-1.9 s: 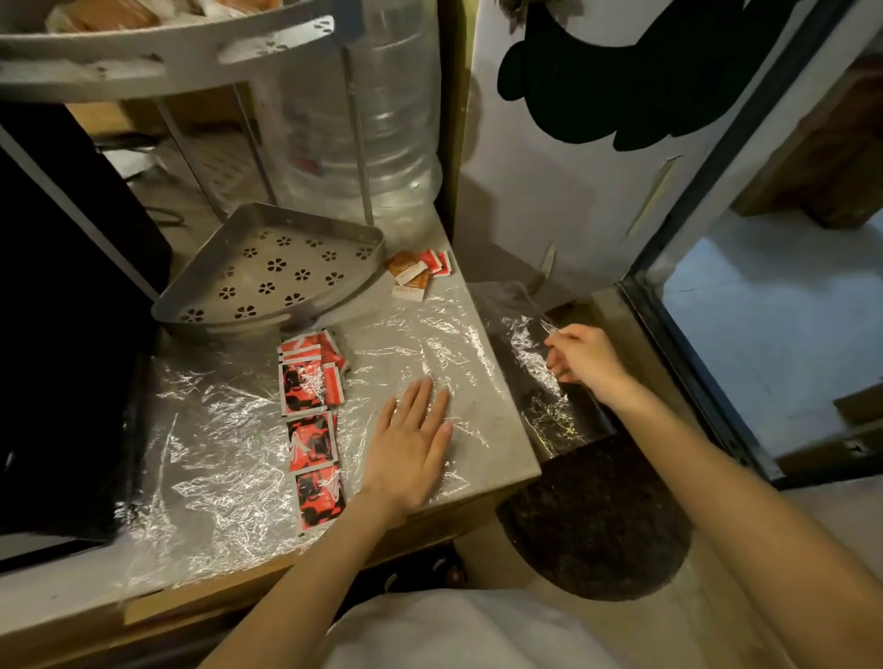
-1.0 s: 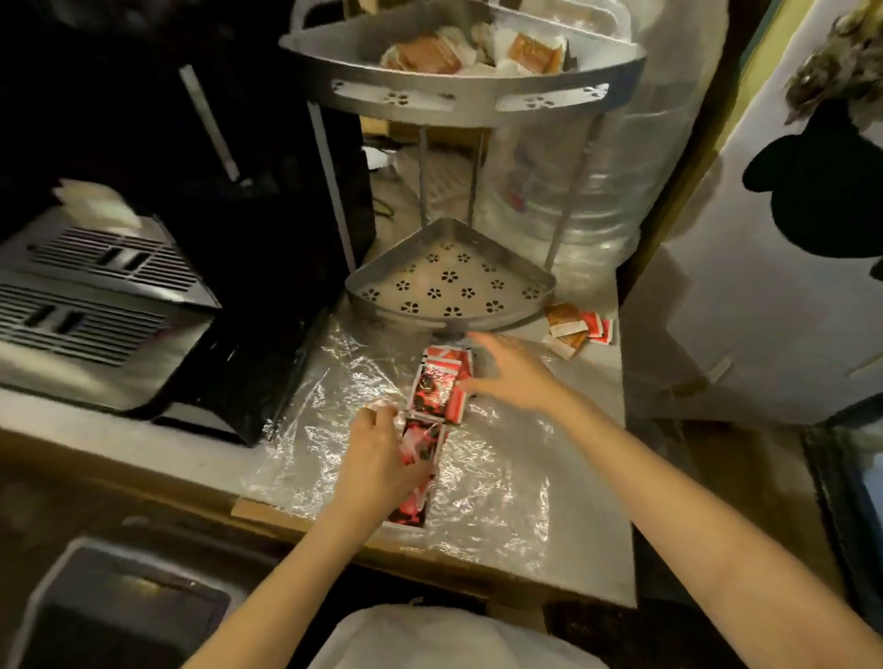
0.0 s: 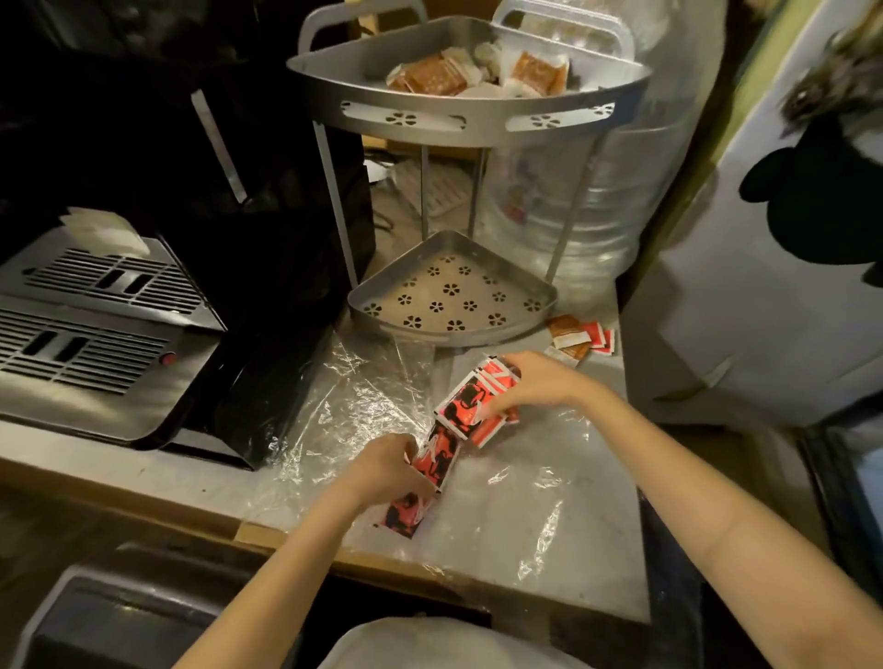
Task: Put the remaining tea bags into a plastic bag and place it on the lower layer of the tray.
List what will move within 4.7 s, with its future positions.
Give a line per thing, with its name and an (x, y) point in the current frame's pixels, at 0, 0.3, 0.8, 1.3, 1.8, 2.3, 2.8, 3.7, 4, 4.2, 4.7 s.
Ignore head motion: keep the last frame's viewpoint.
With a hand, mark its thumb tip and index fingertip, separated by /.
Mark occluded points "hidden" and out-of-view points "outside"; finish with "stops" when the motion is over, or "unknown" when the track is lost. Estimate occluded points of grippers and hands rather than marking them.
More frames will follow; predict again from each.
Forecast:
bunch of red and black tea bags: (455, 428) (472, 381) (504, 312) (507, 260) (517, 45) (482, 195) (469, 218) (474, 251) (472, 263) (472, 268) (473, 256)
clear plastic zip bag: (517, 483) (521, 484) (523, 453) (514, 399) (486, 210) (465, 257) (464, 251) (466, 239) (465, 243) (464, 246) (467, 231)
left hand: (432, 487)/(419, 468) (432, 400)/(436, 407) (467, 325)/(472, 330) (473, 276)/(468, 252) (466, 120)/(480, 56) (452, 228)/(448, 200) (439, 241)/(434, 226) (420, 184)/(418, 182) (407, 261)/(403, 255) (402, 242)/(400, 239) (404, 204)/(405, 201)
right hand: (478, 415)/(480, 390) (512, 361)/(513, 352) (544, 308)/(542, 315) (553, 278)/(537, 270) (580, 163)/(562, 89) (516, 251)/(508, 198) (499, 250)/(508, 213) (536, 216)/(527, 203) (533, 225)/(524, 210) (523, 267)/(523, 240) (545, 235)/(537, 223)

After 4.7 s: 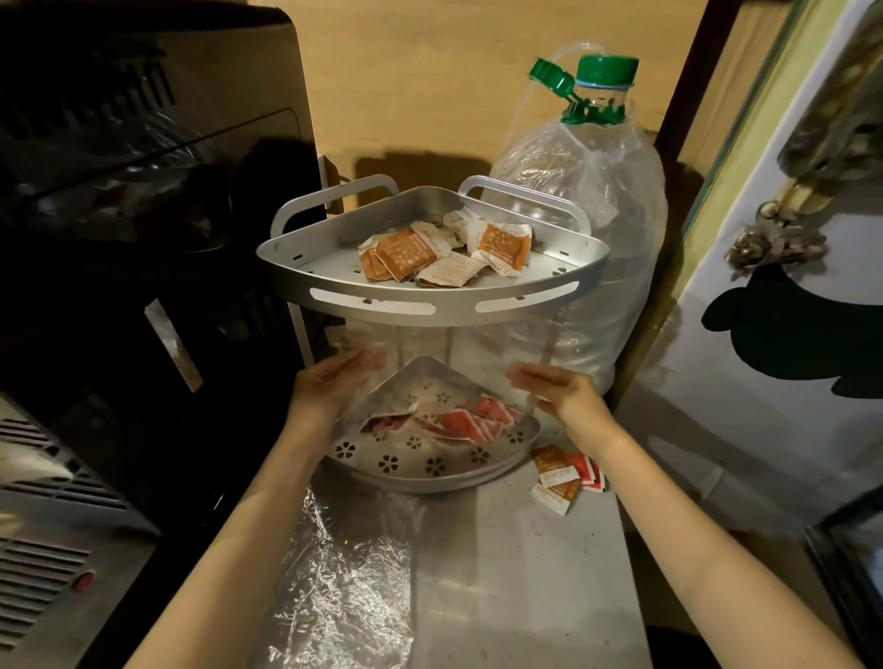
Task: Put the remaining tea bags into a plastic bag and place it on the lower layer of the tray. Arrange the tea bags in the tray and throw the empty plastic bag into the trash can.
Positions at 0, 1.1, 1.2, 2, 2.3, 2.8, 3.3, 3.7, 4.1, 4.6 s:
bunch of red and black tea bags: (448, 421) (429, 421) (427, 435) (433, 446) stops
clear plastic zip bag: (441, 383) (454, 390) (463, 385) (547, 396) (614, 479) (606, 666) outside (596, 668) (580, 550) (442, 576)
left hand: (377, 358)/(378, 352) (373, 363)/(376, 358) (376, 366)/(378, 367) (420, 385)/(432, 379) (475, 499)/(494, 441) (465, 469)/(481, 489) (494, 489)/(514, 439) (537, 430)/(544, 383) (533, 563)/(487, 469) (379, 541)/(379, 511)
right hand: (522, 379)/(512, 364) (517, 377)/(518, 365) (527, 372)/(530, 358) (647, 410)/(633, 403) (717, 483)/(694, 460) (742, 534)/(718, 523) (725, 544)/(679, 498) (620, 536)/(607, 510) (632, 499)/(626, 482) (501, 524)/(489, 514)

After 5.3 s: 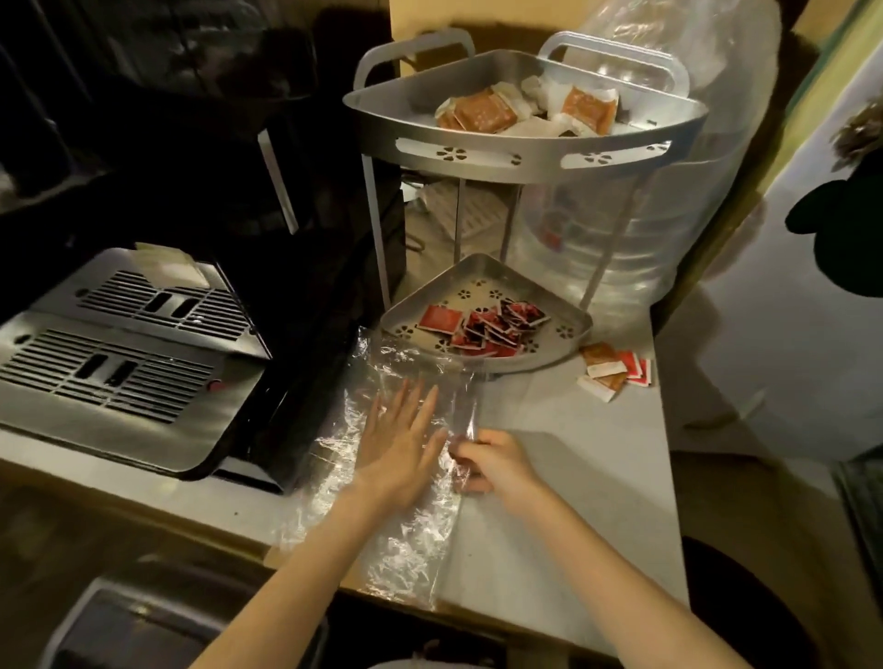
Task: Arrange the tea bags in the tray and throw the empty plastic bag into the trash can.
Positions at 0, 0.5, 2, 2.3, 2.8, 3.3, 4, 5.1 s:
clear plastic zip bag: (414, 462) (415, 474) (451, 387) stops
orange and white tea packets: (603, 370) (603, 370) (602, 380) (613, 392) (692, 210) (568, 87) (634, 104) (533, 128)
left hand: (448, 425)/(436, 376) (443, 436)/(436, 393) (596, 381)/(616, 346) (610, 369)/(616, 356) (674, 196)/(710, 176) (527, 62)/(560, 34) (650, 55)/(664, 52) (636, 375)/(633, 341)
right hand: (451, 451)/(451, 452) (463, 428)/(488, 392) (609, 390)/(607, 389) (623, 376)/(620, 372) (720, 172)/(716, 186) (609, 64)/(609, 70) (657, 88)/(640, 50) (630, 379)/(645, 353)

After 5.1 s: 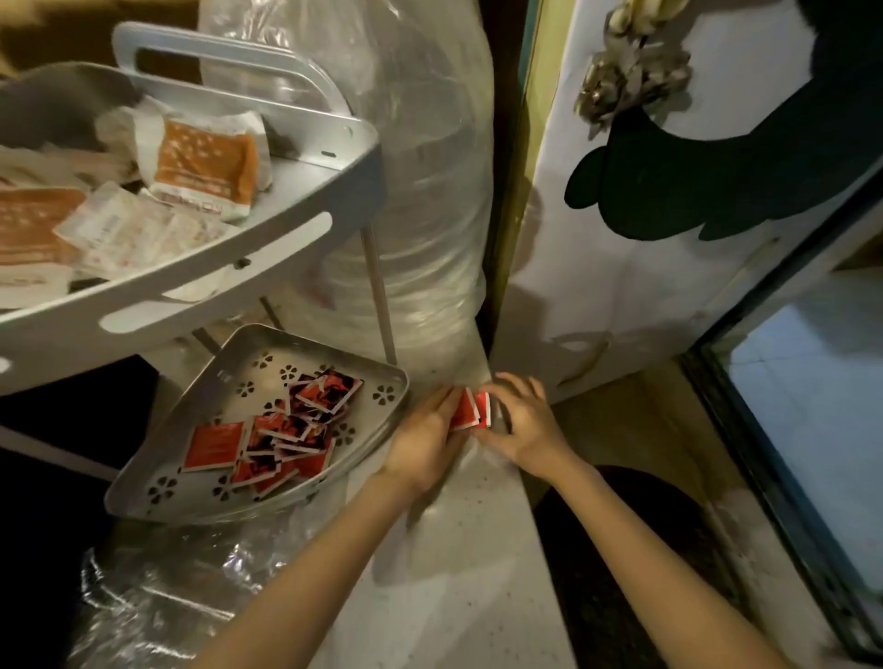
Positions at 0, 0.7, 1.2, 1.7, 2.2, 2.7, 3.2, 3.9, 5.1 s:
clear plastic zip bag: (214, 586) (214, 586) (214, 586) (214, 586) (214, 586) outside outside outside outside
crinkled clear plastic bag: (179, 593) (179, 593) (179, 593) (179, 593) (179, 593) outside outside outside outside
pair of red tea bags: (470, 410) (357, 387) (259, 398) (257, 405) (239, 417) stops
left hand: (473, 423)/(461, 378) (370, 393)/(337, 356) (253, 411)/(225, 404) (232, 416)/(225, 407) (128, 572)/(74, 522) outside outside/(127, 659) outside outside/(243, 663)
right hand: (469, 427)/(479, 383) (380, 390)/(380, 363) (257, 396)/(281, 375) (265, 396)/(285, 361) (286, 528)/(317, 449) outside/(292, 579) outside/(266, 590) (365, 588)/(362, 532) (376, 635)/(333, 621)

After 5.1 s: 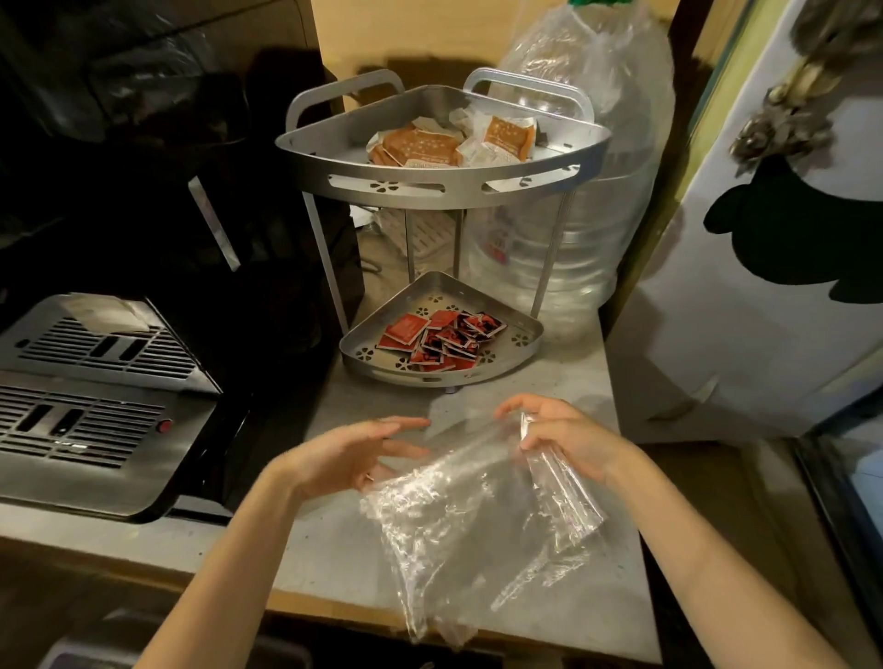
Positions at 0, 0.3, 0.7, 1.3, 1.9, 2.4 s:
clear plastic zip bag: (490, 517) (479, 500) (453, 460) (338, 585) outside outside
crinkled clear plastic bag: (462, 527) (465, 518) (453, 489) (346, 608) outside outside
left hand: (408, 430)/(436, 429) (452, 469)/(465, 460) (417, 451)/(413, 439) (232, 664)/(235, 616) outside outside
right hand: (516, 447)/(493, 426) (510, 394)/(489, 403) (471, 463)/(470, 455) (321, 616)/(311, 608) outside outside

